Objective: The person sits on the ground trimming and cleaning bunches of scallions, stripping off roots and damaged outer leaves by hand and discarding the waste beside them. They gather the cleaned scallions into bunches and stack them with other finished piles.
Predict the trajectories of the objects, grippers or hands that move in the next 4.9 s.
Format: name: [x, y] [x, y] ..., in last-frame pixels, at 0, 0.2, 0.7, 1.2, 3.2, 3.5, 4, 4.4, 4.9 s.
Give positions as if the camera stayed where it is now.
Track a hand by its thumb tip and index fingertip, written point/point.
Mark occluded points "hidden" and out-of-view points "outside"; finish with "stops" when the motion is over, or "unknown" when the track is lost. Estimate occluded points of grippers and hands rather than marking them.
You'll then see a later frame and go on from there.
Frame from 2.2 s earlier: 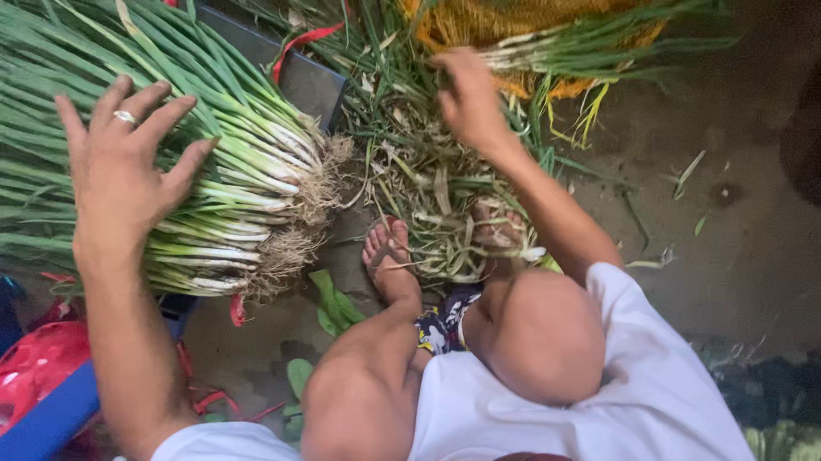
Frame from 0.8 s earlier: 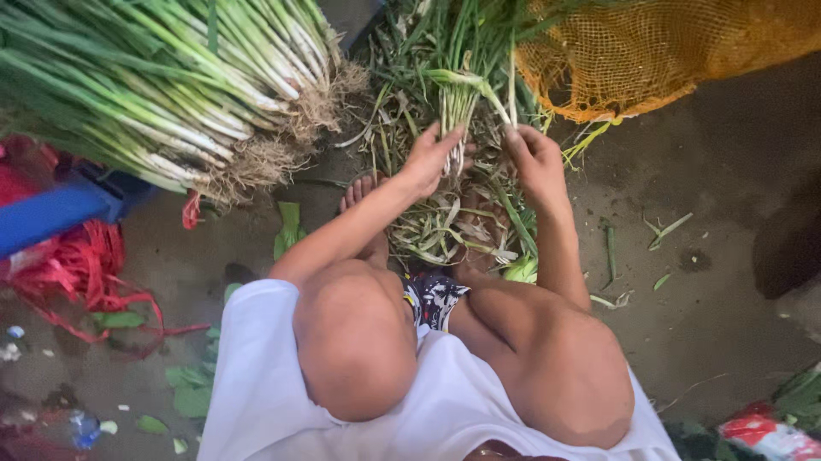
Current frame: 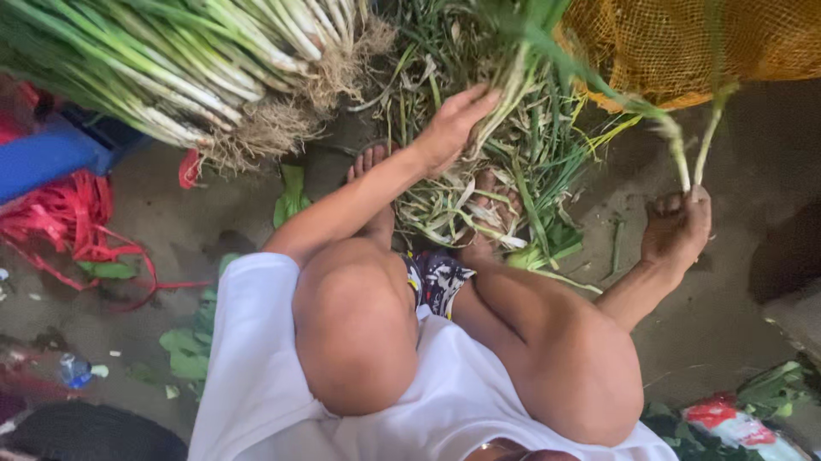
thin scallion bunch: [516, 70] [493, 56] [513, 72] [504, 94] [462, 55] [458, 52] [512, 89] [514, 96] [505, 89]
pair of wilted scallions: [686, 128] [682, 143] [692, 175] stops
thick-stalked scallion handful: hidden hidden hidden hidden outside [680, 69] [548, 101] hidden hidden
left hand: [491, 95]/[498, 82] [486, 105]/[489, 81] [493, 140]/[493, 107] [490, 144]/[495, 118] [484, 135]/[491, 127] [486, 133]/[492, 128] [517, 168]/[521, 146] [509, 174]/[512, 146] [506, 170]/[503, 138]
right hand: [683, 199]/[681, 193] [665, 186]/[688, 177] [520, 101]/[528, 106] [517, 113]/[549, 78] [687, 2]/outside [647, 151]/[685, 127] [555, 139]/[535, 135] [569, 114]/[580, 93] [540, 100]/[544, 74]

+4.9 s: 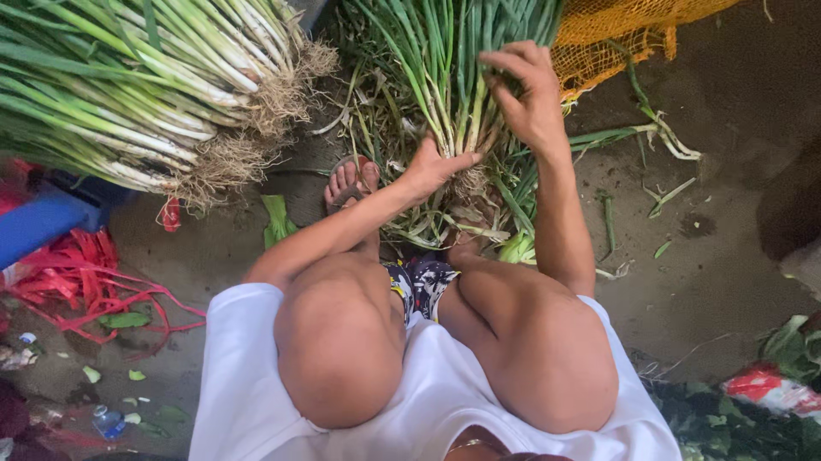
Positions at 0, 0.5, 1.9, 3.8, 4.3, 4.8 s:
thin scallion bunch: [455, 77] [455, 76] [459, 67] outside outside outside
left hand: [475, 157]/[468, 127] [473, 154]/[467, 125] [455, 133]/[453, 113] [389, 13]/outside outside outside
right hand: [490, 80]/[487, 54] [503, 78]/[498, 51] [478, 137]/[483, 134] [369, 125]/[368, 73] [53, 79]/outside outside

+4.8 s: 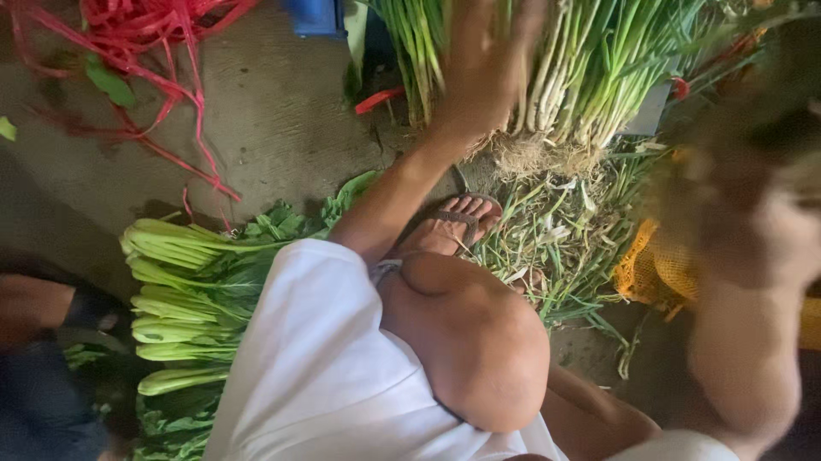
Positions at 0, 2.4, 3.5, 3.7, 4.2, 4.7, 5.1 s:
large untrimmed scallion bundle: hidden outside [729, 381] stops
thick leafy scallion bunch: hidden hidden [593, 251] [621, 266] [727, 379] [614, 258] [712, 283]
left hand: [528, 21]/outside outside/[816, 275] [579, 269]/[568, 250] [592, 292]/[580, 280] [703, 361]/[705, 332] [584, 277]/[592, 282] [667, 318]/[711, 269]
right hand: [711, 148]/[764, 95] outside [622, 354]/[627, 354] [603, 310]/[617, 297] [731, 427]/[762, 425] [637, 362]/[652, 377] [662, 373]/[678, 374]

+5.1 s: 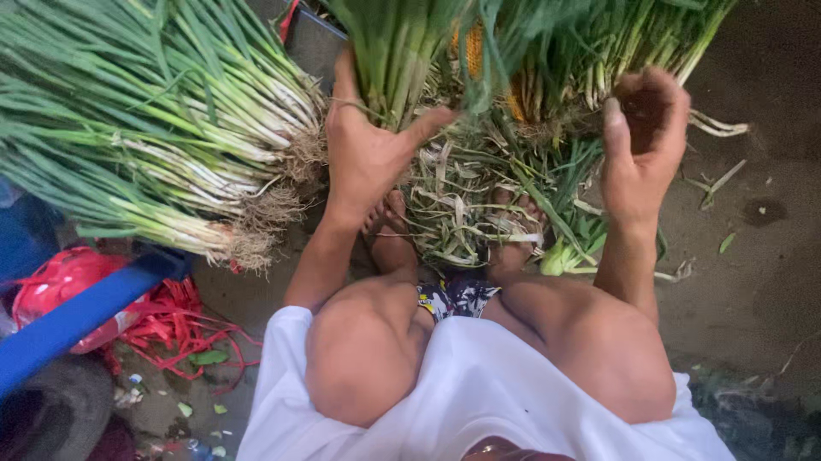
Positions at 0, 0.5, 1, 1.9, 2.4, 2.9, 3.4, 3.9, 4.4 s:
thick leafy scallion bunch: [400, 51] [502, 71] [478, 74] [481, 82] [489, 87] [480, 76] [477, 79] [496, 75] [503, 61]
left hand: [441, 117]/[372, 53] [442, 132]/[446, 127] [474, 142]/[477, 130] [481, 153]/[475, 133] [471, 125]/[474, 116] [478, 132]/[483, 120] [473, 134]/[478, 124] [465, 107]/[480, 104] [476, 117]/[491, 115]
right hand: [608, 114]/[636, 86] [506, 108]/[500, 112] [497, 104]/[508, 112] [518, 91]/[539, 76] [444, 233]/[437, 228] [518, 64]/[518, 34] [496, 96]/[505, 92] [449, 242]/[449, 233] [485, 179]/[468, 165]

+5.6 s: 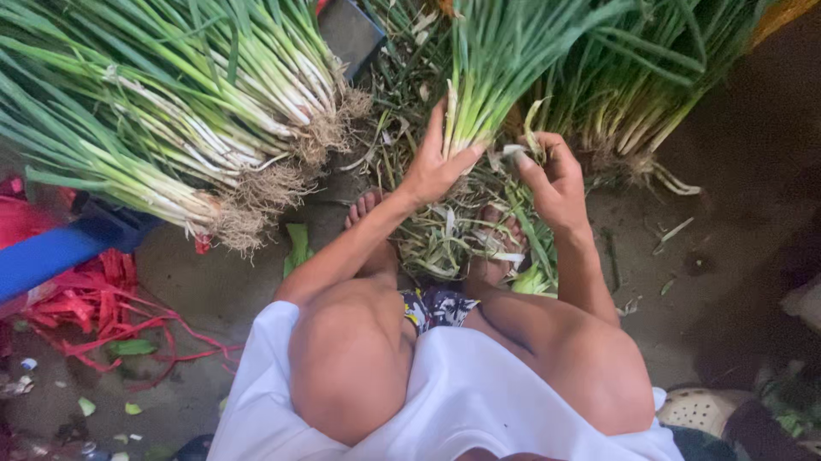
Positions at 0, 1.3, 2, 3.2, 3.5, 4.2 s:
thick leafy scallion bunch: [490, 70] [497, 90] [494, 89] [514, 67] [501, 79] [517, 104]
left hand: [478, 147]/[456, 87] [483, 169]/[458, 95] [487, 182]/[457, 97] [478, 161]/[471, 118] [452, 131]/[460, 102] [456, 135]/[496, 162]
right hand: [520, 160]/[520, 141] [550, 133]/[539, 141] [476, 246]/[468, 242] [508, 106]/[522, 96] [464, 174]/[474, 173] [453, 287]/[456, 279]

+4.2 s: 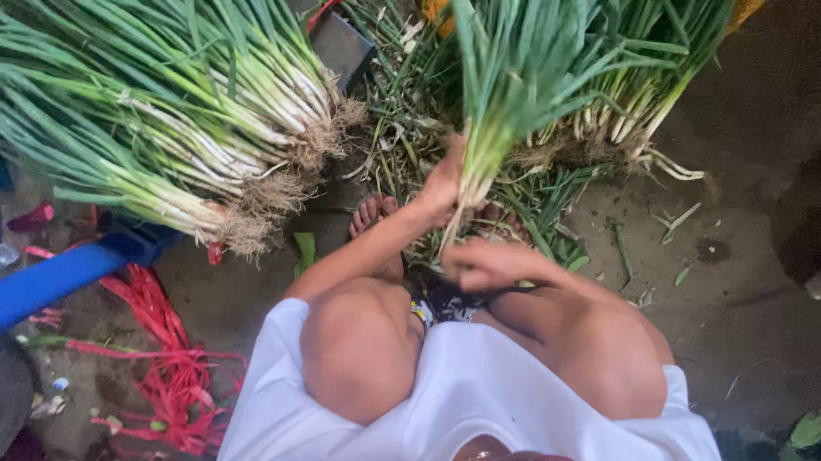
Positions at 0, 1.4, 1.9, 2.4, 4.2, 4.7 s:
thick leafy scallion bunch: [507, 96] [460, 109] outside [140, 69] [88, 138] [135, 169]
slender green scallion bunch: hidden hidden outside outside outside [460, 49]
left hand: [449, 131]/[492, 155] [460, 124]/[484, 97] outside unknown
right hand: [456, 280]/[459, 272] [484, 216]/[481, 148] [337, 143]/outside [128, 132]/[77, 9] outside [544, 172]/[551, 127]

